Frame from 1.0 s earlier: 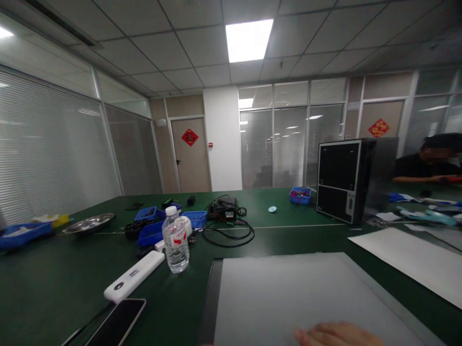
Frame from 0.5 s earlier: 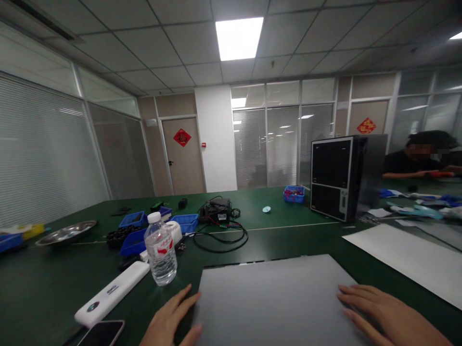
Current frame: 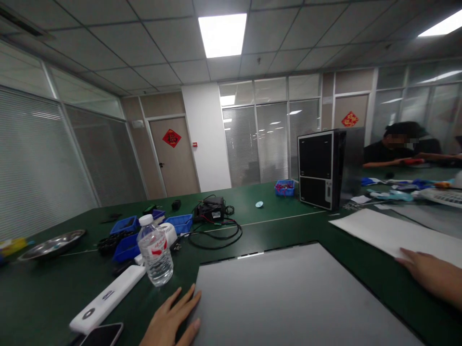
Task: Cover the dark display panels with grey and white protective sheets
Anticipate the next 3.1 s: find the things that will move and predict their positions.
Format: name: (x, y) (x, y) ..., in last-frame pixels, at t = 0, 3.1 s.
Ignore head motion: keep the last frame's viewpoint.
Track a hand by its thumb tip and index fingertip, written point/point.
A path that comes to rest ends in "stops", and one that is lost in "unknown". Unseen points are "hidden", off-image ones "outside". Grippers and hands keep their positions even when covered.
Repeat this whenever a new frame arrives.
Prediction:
white protective sheet: (401, 235) (339, 289)
right hand: (404, 253)/(405, 256) (346, 321)/(334, 315)

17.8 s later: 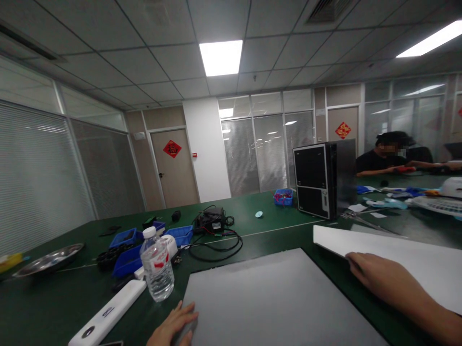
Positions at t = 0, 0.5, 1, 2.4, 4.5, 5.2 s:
white protective sheet: (401, 261) (330, 287) (272, 296) (258, 305) stops
translucent grey sheet: (375, 259) (383, 255) (383, 255) hidden (259, 306) (226, 311)
translucent grey sheet: hidden hidden hidden (392, 245) hidden (322, 294)
right hand: (351, 267)/(347, 265) (331, 283)/(330, 282) (328, 300)/(317, 287) unknown

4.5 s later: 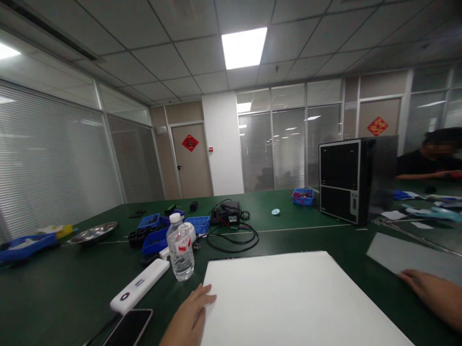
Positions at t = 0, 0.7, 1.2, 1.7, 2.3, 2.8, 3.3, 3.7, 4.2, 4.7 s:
white protective sheet: (285, 300) (285, 300) (285, 300) (285, 300) (285, 300) (285, 300) (285, 300) (284, 297) (287, 299) (297, 292)
translucent grey sheet: (285, 300) (250, 299) hidden hidden hidden hidden hidden hidden hidden hidden
translucent grey sheet: hidden (354, 300) (293, 300) (288, 298) (284, 297) (282, 296) (286, 295) (286, 297) (289, 298) (301, 291)
left hand: (204, 311)/(216, 299) (208, 308)/(216, 295) (214, 308)/(218, 295) (211, 308)/(216, 294) (207, 311)/(216, 296) (208, 313)/(216, 295) (209, 308)/(216, 293) (211, 304)/(212, 287) (211, 308)/(214, 288) (211, 305)/(210, 285)

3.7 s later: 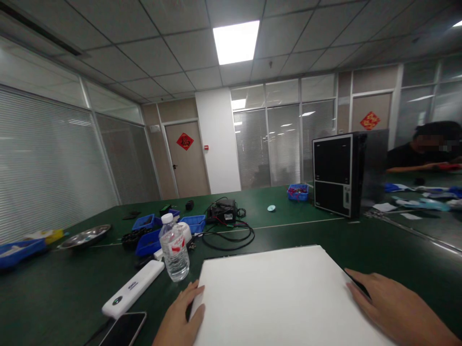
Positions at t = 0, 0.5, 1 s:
white protective sheet: (276, 295) (278, 296) (289, 288)
translucent grey sheet: (276, 295) (278, 296) (289, 288)

